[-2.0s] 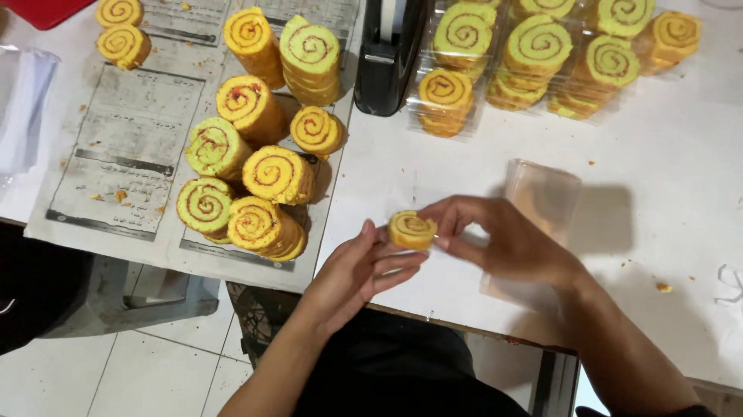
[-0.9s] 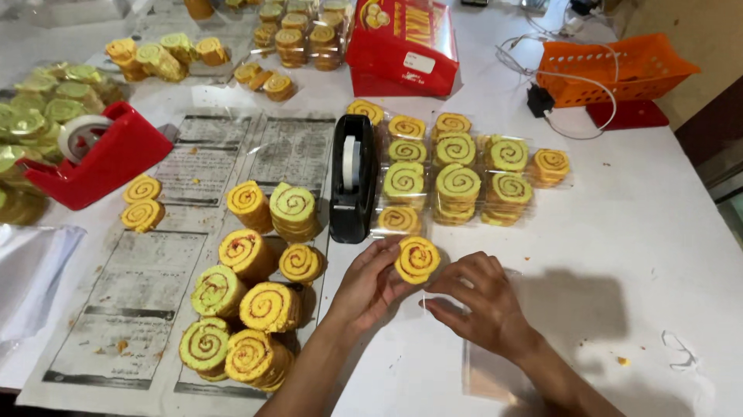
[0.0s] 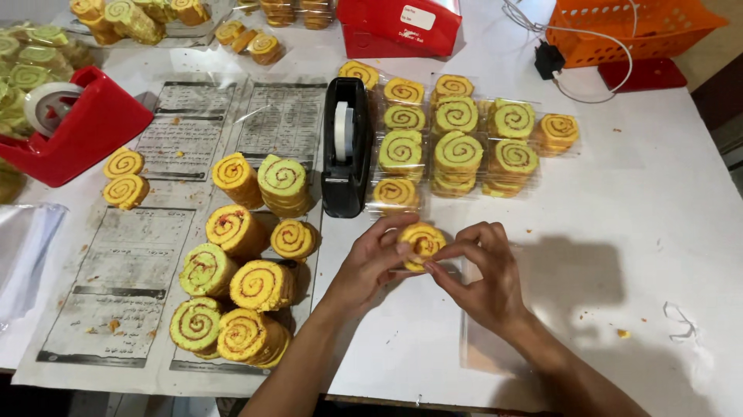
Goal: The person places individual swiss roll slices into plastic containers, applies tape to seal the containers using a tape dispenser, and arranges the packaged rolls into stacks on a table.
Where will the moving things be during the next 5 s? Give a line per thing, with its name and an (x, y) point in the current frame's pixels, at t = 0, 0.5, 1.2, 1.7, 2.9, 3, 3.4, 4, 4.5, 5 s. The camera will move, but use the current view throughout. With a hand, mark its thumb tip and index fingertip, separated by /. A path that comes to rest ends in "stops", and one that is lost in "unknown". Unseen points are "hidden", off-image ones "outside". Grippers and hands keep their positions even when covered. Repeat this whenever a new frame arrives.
yellow swiss roll slice in clear plastic wrapper: (421, 246) (424, 248) (425, 260) (425, 259) (424, 254) (424, 251) (425, 245) (428, 253) (425, 259) (425, 261)
left hand: (407, 242)/(415, 218) (420, 266)/(418, 219) (424, 274)/(429, 228) (425, 271)/(426, 227) (424, 266)/(418, 224) (423, 263)/(414, 221) (418, 257)/(413, 216) (424, 264)/(415, 220) (422, 262)/(420, 228) (420, 261)/(417, 231)
right hand: (433, 259)/(438, 259) (432, 261)/(464, 206) (433, 263)/(438, 238) (432, 258)/(435, 244) (434, 259)/(433, 263) (434, 263)/(430, 263) (433, 267)/(468, 198) (436, 256)/(441, 232) (438, 259)/(436, 238) (439, 259)/(438, 239)

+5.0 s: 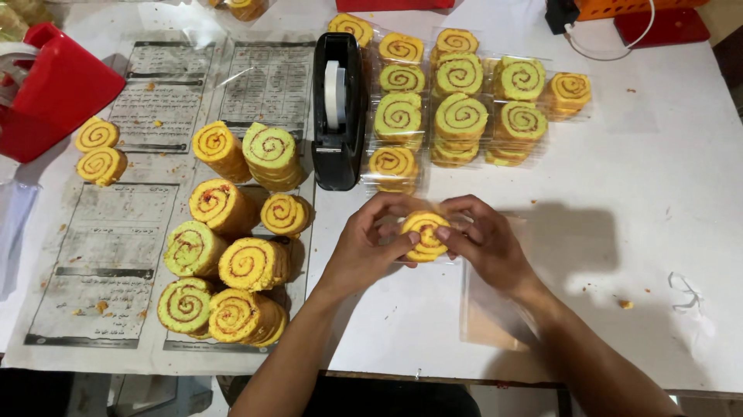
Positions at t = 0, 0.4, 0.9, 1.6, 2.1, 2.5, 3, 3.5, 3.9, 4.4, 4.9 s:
yellow swiss roll slice in clear plastic wrapper: (425, 235) (424, 235) (421, 223) (429, 214) (429, 217) (428, 220) (427, 222) (425, 218) (426, 216) (426, 216) (420, 220)
left hand: (421, 236)/(417, 203) (420, 233)/(416, 210) (408, 214)/(407, 199) (429, 246)/(422, 218) (425, 249)/(421, 235) (424, 251)/(422, 238) (421, 241)/(421, 235) (396, 213)/(378, 190) (404, 216)/(393, 224) (399, 221)/(386, 217) (417, 228)/(387, 182)
right hand: (440, 233)/(439, 211) (440, 230)/(434, 217) (430, 246)/(428, 229) (437, 239)/(439, 227) (475, 214)/(464, 229) (466, 222)/(467, 226) (463, 223)/(464, 223) (459, 221)/(460, 219) (461, 218)/(462, 216) (462, 219)/(465, 216) (457, 222)/(459, 209)

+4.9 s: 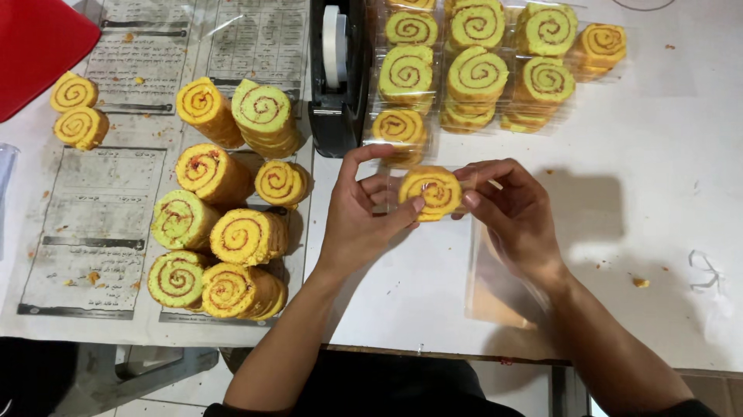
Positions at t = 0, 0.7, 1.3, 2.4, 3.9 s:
yellow swiss roll slice in clear plastic wrapper: (430, 193) (437, 198) (431, 205) (445, 191) (446, 195)
small piece of clear tape: hidden hidden hidden (328, 96) (409, 221)
left hand: (426, 204)/(393, 151) (429, 208)/(399, 155) (369, 181)/(354, 160) (325, 94)/(298, 120) (396, 227)/(391, 222)
right hand: (469, 196)/(472, 182) (446, 212)/(444, 180) (436, 214)/(438, 188) (454, 201)/(454, 178) (454, 207)/(460, 177)

